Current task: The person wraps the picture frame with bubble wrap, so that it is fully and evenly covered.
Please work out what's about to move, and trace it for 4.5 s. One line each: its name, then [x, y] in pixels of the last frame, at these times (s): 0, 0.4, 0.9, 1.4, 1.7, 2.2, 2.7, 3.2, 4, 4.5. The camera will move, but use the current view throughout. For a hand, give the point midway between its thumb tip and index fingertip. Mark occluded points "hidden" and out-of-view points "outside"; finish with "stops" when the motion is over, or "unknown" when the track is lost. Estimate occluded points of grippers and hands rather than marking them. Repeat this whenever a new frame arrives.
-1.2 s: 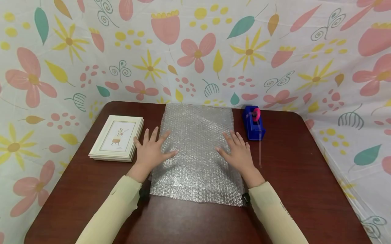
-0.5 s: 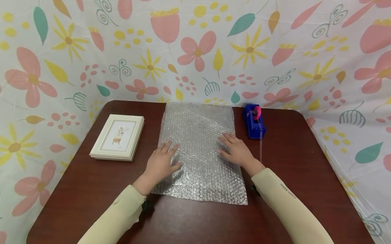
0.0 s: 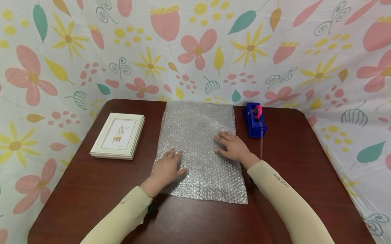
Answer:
clear bubble wrap: [199, 148] [198, 149] [198, 149] [198, 150] [197, 151] [196, 152] [195, 154] [191, 156] [188, 158] [187, 159]
left hand: [191, 161] [190, 166] [190, 166] [188, 167] [187, 167] [184, 167] [178, 167] [173, 165] [165, 164] [164, 164]
right hand: [221, 144] [221, 146] [220, 146] [220, 148] [220, 149] [221, 151] [219, 156] [218, 161] [216, 168] [215, 171]

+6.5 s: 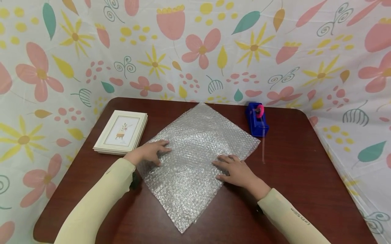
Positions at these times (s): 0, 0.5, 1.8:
right hand: [221, 169] [221, 168] [204, 146]

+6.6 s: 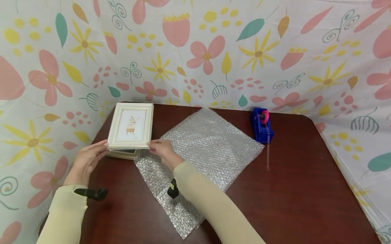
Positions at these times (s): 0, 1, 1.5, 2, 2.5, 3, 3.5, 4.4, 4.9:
white picture frame with deer print: [131, 125] [161, 117] [177, 126] [188, 133] [194, 140] [198, 146] stops
left hand: [115, 143] [144, 136] [160, 145] [172, 153] [178, 159] [182, 164] stops
right hand: [155, 144] [188, 138] [204, 147] [214, 155] [220, 163] [223, 167] stops

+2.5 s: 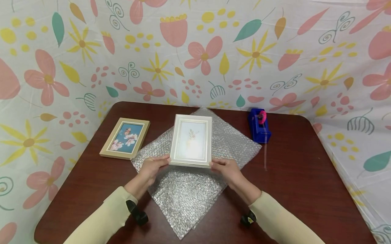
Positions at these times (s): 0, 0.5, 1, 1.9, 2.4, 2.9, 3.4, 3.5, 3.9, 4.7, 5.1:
white picture frame with deer print: [192, 140] [196, 146] [197, 146] stops
left hand: [175, 159] [180, 164] [183, 164] [183, 163] [183, 164] [183, 164] [183, 165] [183, 165] [183, 165] [185, 159] [185, 161]
right hand: [217, 163] [220, 168] [221, 168] [222, 168] [221, 170] [221, 171] [220, 171] [220, 172] [220, 172] [211, 197] [211, 198]

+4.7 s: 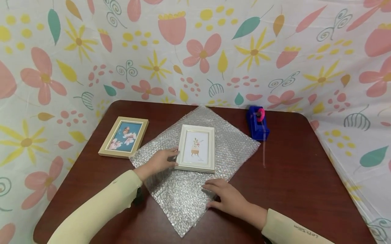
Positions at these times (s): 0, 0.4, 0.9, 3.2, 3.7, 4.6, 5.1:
clear bubble wrap: [194, 161] [194, 161] [194, 160] [197, 152] stops
right hand: [211, 195] [211, 196] [215, 183] [213, 163] stops

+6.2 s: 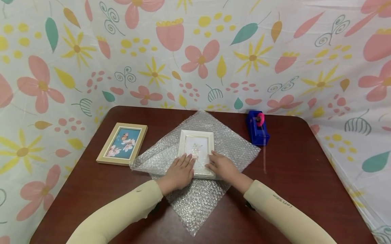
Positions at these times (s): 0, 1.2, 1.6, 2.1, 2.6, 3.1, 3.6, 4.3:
right hand: [214, 162] [226, 128] [228, 123] [229, 122] [214, 124] [206, 121] [208, 121] [206, 139]

